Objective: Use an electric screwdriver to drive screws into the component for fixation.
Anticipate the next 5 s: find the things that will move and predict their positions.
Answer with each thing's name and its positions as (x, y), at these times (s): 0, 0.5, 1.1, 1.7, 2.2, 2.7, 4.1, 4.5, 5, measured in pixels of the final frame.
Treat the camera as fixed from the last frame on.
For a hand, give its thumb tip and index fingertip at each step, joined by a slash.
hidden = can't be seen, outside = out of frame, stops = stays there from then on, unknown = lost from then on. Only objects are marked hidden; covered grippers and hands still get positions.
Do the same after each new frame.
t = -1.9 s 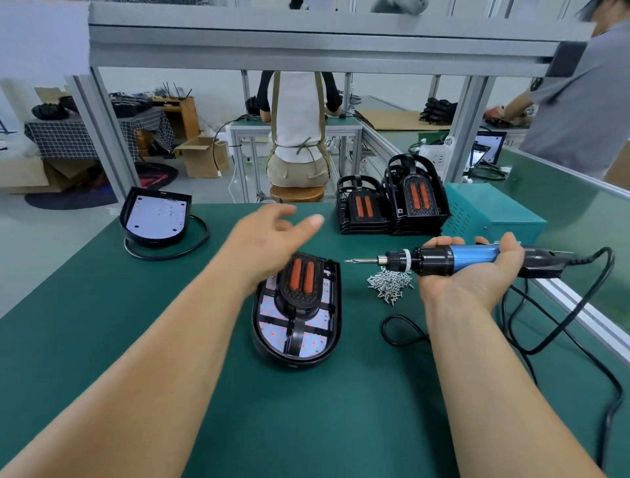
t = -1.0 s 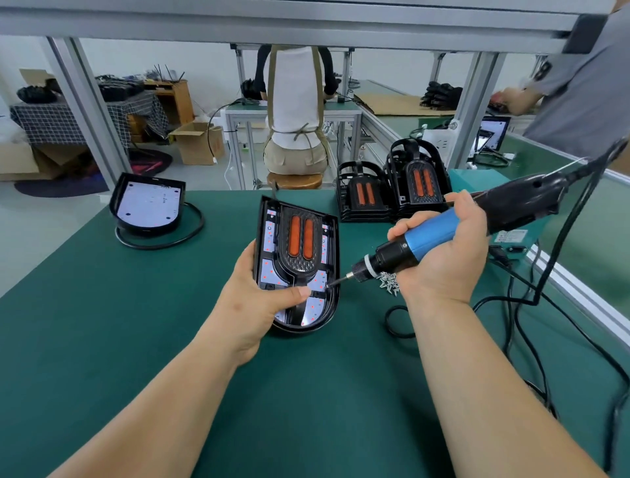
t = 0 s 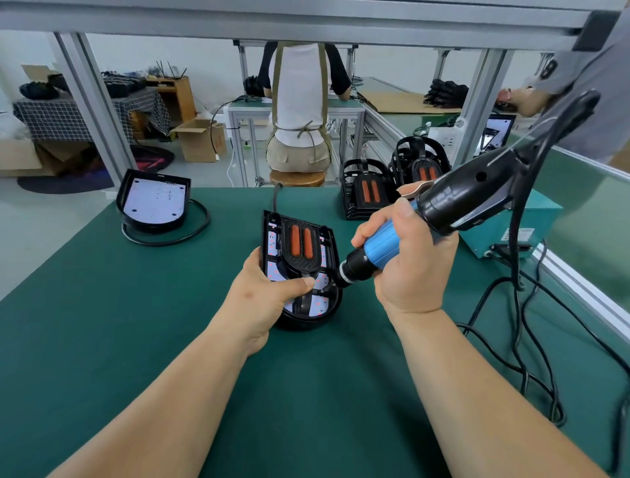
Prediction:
blue and black electric screwdriver: (423, 219) (424, 215) (424, 216) (464, 241) (482, 263) (484, 262) (480, 261) (480, 260) (483, 256)
assembled black lamp with orange strips: (301, 269) (301, 269) (302, 271) (300, 271) (313, 262) stops
left hand: (313, 288)/(300, 259) (311, 289)/(299, 261) (311, 287)/(301, 262) (314, 289)/(296, 261) (381, 287)/(381, 293) (358, 264)/(370, 268) (357, 238)/(363, 229) (356, 239)/(362, 231) (352, 242)/(361, 236)
right hand: (393, 203)/(391, 202) (398, 198)/(398, 199) (399, 195)/(401, 205) (474, 207)/(462, 223) (514, 233)/(486, 246) (513, 234)/(482, 248) (509, 231)/(483, 245) (508, 230)/(483, 244) (512, 225)/(488, 238)

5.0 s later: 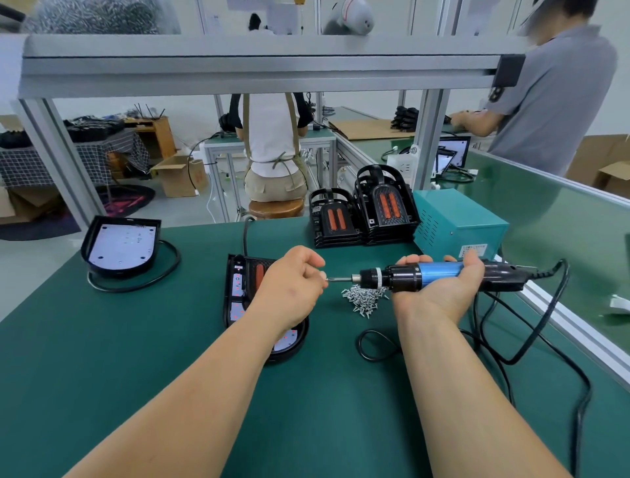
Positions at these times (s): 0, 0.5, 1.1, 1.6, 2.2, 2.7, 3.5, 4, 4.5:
blue and black electric screwdriver: (438, 276) (431, 272) (379, 250) (367, 247) (361, 239) (392, 250) (394, 251) (387, 247) (386, 248)
assembled black lamp with orange strips: (252, 304) (252, 304) (275, 291) (277, 292) (282, 291) (281, 296) stops
small silver screw: (328, 280) (315, 283) (267, 310) (264, 309) (258, 308) (274, 305) (273, 303) (273, 307) (271, 309)
left hand: (314, 273)/(321, 267) (254, 291)/(213, 282) (294, 337)/(258, 280) (293, 338)/(257, 280) (294, 338)/(258, 282) (275, 302)/(274, 295) (274, 305)/(275, 308) (269, 316)/(273, 318) (290, 316)/(268, 263)
right hand: (460, 245)/(441, 259) (452, 238)/(432, 254) (374, 219)/(374, 221) (361, 217)/(365, 220) (351, 210)/(356, 214) (394, 216)/(392, 223) (395, 215)/(389, 227) (386, 212)/(384, 217) (388, 219)/(385, 218)

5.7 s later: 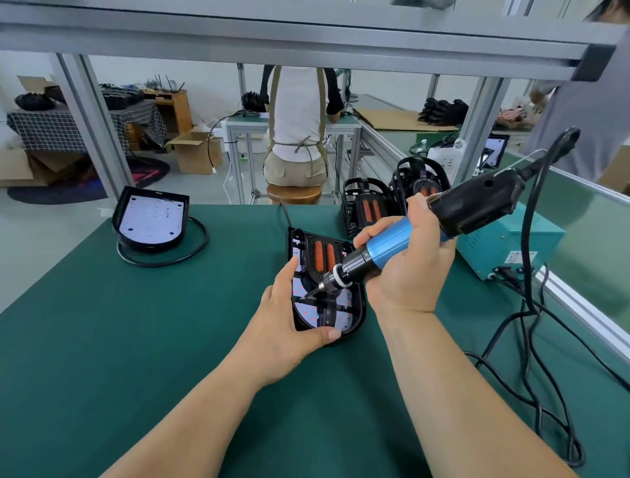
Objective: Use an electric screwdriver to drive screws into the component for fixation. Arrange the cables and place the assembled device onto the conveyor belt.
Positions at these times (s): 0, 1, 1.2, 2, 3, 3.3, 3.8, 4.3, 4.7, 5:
blue and black electric screwdriver: (413, 232) (406, 239) (407, 239) (407, 235) (468, 314) (465, 323) (454, 336) (457, 313) stops
assembled black lamp with orange strips: (326, 283) (324, 283) (324, 284) (325, 282) (321, 285) (314, 283) (308, 284) (297, 273) (314, 269) (311, 261)
left hand: (335, 331)/(298, 251) (343, 337)/(296, 257) (343, 337)/(299, 254) (342, 339)/(299, 254) (337, 326)/(294, 252) (331, 321)/(284, 249) (306, 298)/(282, 257) (299, 312)/(276, 267) (249, 252)/(245, 222) (277, 228)/(299, 240)
right hand: (404, 199)/(407, 206) (394, 199)/(401, 208) (400, 199)/(404, 208) (399, 202)/(400, 211) (474, 273)/(467, 293) (460, 284)/(464, 299) (459, 311)/(473, 311) (364, 256)/(363, 251) (349, 242)/(331, 259) (342, 232)/(320, 247)

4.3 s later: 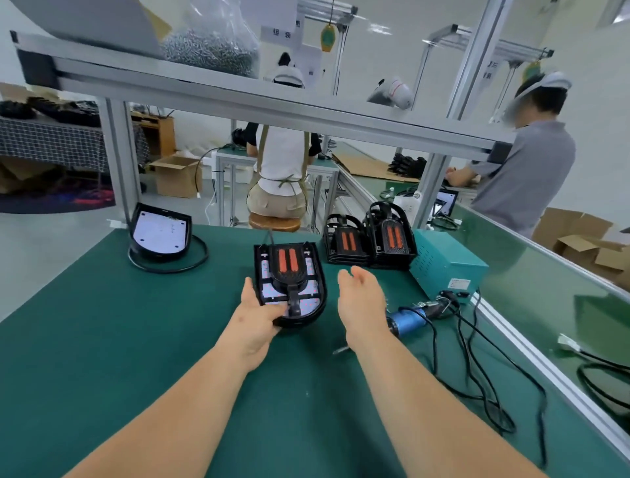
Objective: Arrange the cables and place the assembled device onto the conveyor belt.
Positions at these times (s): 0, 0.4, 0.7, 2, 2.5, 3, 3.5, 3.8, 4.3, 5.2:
assembled black lamp with orange strips: (289, 283) (306, 277) (304, 272) (249, 285) (284, 292) (275, 273) (326, 263) (418, 256) outside outside
left hand: (290, 313)/(271, 278) (251, 263)/(249, 240) (274, 247)/(291, 258) (235, 264)/(255, 271) (263, 259)/(286, 276) (255, 247)/(278, 256) (304, 246)/(291, 245) (386, 252)/(394, 242) (602, 291)/(608, 281) outside
right hand: (344, 271)/(343, 267) (332, 260)/(319, 272) (329, 251)/(313, 260) (352, 257)/(355, 258) (272, 239)/(263, 237) (300, 234)/(302, 218) (354, 254)/(332, 250) (443, 259)/(426, 248) outside outside

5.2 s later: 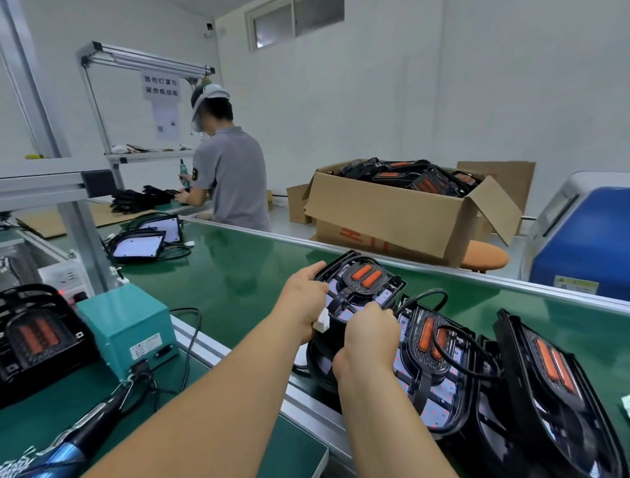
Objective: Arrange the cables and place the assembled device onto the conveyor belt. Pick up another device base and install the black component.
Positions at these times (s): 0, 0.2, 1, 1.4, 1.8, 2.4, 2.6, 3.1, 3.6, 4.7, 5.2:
assembled black lamp with orange strips: (356, 293) (352, 296) (364, 297) (343, 310) hidden hidden hidden hidden hidden hidden hidden
left hand: (321, 294)/(322, 265) (307, 300)/(314, 264) (311, 280)/(303, 270) (125, 307)/(127, 291) outside unknown
right hand: (370, 314)/(358, 311) (371, 306)/(377, 301) (335, 267)/(355, 260) (147, 288)/(161, 276) outside outside outside outside outside outside outside

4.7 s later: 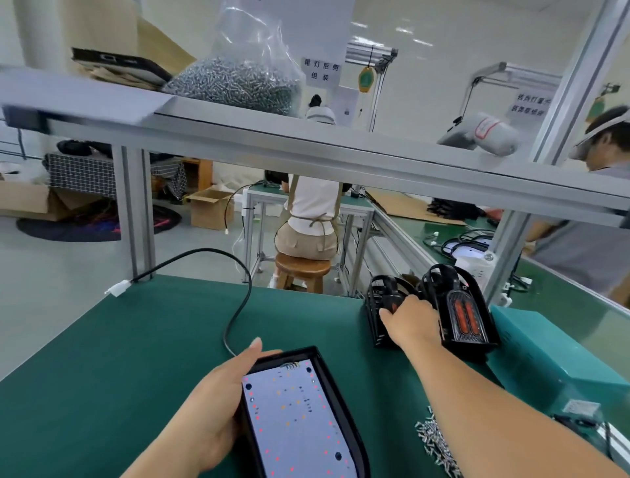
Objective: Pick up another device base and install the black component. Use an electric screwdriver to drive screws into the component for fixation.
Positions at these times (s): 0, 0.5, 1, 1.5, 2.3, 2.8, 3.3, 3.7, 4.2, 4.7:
black lamp base with white LED board: (300, 419) (300, 432) (311, 438) (308, 422) (311, 419) (318, 394) (300, 381) (301, 429) (302, 424) (304, 431)
black frame insert with orange strips: (391, 307) (384, 291) (298, 386) (299, 424) (302, 420) (311, 396) (297, 384) (304, 437) (316, 443) (320, 455)
left hand: (262, 343)/(286, 360) (244, 326)/(260, 363) (250, 326)/(273, 353) (244, 325)/(262, 360) (272, 358)/(279, 355) (278, 344)/(272, 339) (299, 372)/(301, 369) (306, 422)/(310, 432) (330, 430)/(313, 431) (331, 444)/(313, 446)
right hand: (382, 307)/(406, 309) (368, 303)/(394, 286) (338, 363)/(286, 368) (335, 382)/(269, 418) (332, 376)/(271, 373) (335, 327)/(334, 367) (306, 347)/(311, 361) (343, 379)/(383, 430) (472, 436)/(532, 452) (521, 469)/(541, 460)

